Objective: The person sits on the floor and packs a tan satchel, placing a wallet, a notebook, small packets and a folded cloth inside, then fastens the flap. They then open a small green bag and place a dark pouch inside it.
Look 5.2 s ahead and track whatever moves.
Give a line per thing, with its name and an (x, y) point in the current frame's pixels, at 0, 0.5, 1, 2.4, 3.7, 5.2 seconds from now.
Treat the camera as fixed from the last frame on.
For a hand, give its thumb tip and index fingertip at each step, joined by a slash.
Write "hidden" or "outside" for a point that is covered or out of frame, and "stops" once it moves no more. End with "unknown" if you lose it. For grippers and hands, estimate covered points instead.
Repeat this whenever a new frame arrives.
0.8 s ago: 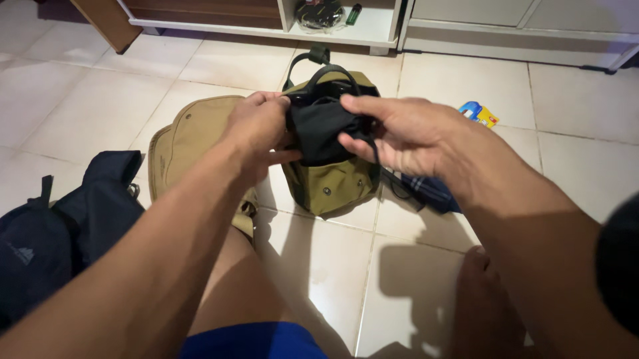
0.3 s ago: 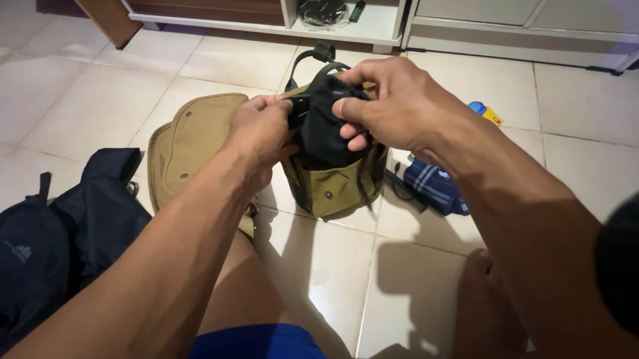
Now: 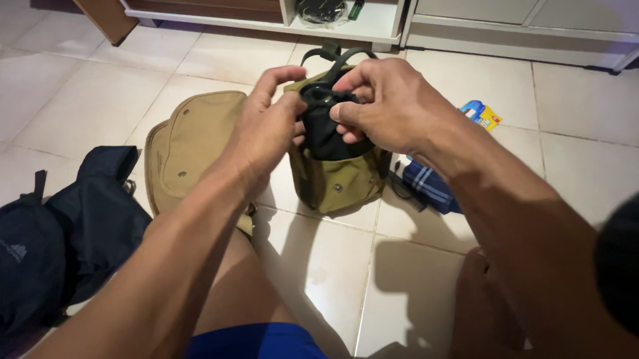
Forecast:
black drawstring pouch: (326, 125) (325, 122) (317, 108) (316, 117) (313, 107) (328, 124)
small black flashlight: (318, 96) (323, 114) (312, 103) hidden (312, 95) hidden
left hand: (304, 103)/(308, 77) (329, 131)/(324, 113) (321, 109)/(307, 96) (299, 102)/(298, 89) (303, 71)/(308, 90) (334, 91)/(330, 109)
right hand: (338, 109)/(338, 94) (351, 112)/(348, 110) (343, 100)/(345, 106) (346, 107)/(341, 101) (336, 99)/(321, 89) (343, 93)/(345, 101)

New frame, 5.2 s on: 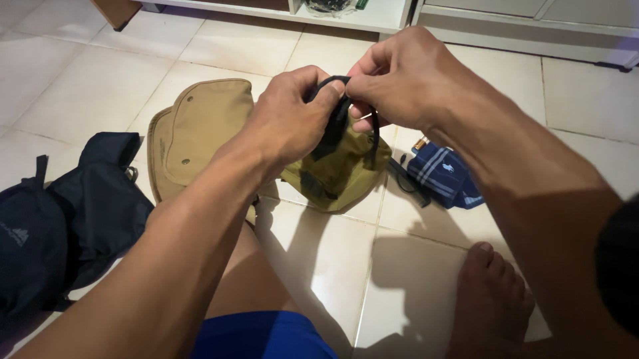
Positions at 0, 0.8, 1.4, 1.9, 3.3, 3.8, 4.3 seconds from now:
black drawstring pouch: (333, 118) (318, 126) (331, 104) (320, 123) (353, 95) (332, 78) (323, 146)
small olive green bag: (335, 165) (335, 165) (335, 165) (335, 165) (333, 161) (333, 153) (322, 171)
left hand: (341, 84)/(336, 103) (348, 87)/(343, 102) (354, 91)/(349, 110) (336, 124)/(339, 135) (275, 100)/(289, 119) (295, 105)/(300, 103) (288, 86)/(302, 102)
right hand: (350, 87)/(351, 95) (356, 80)/(354, 83) (360, 72)/(362, 85) (346, 119)/(358, 125) (342, 91)/(345, 94) (342, 60)/(343, 59) (328, 157)/(324, 145)

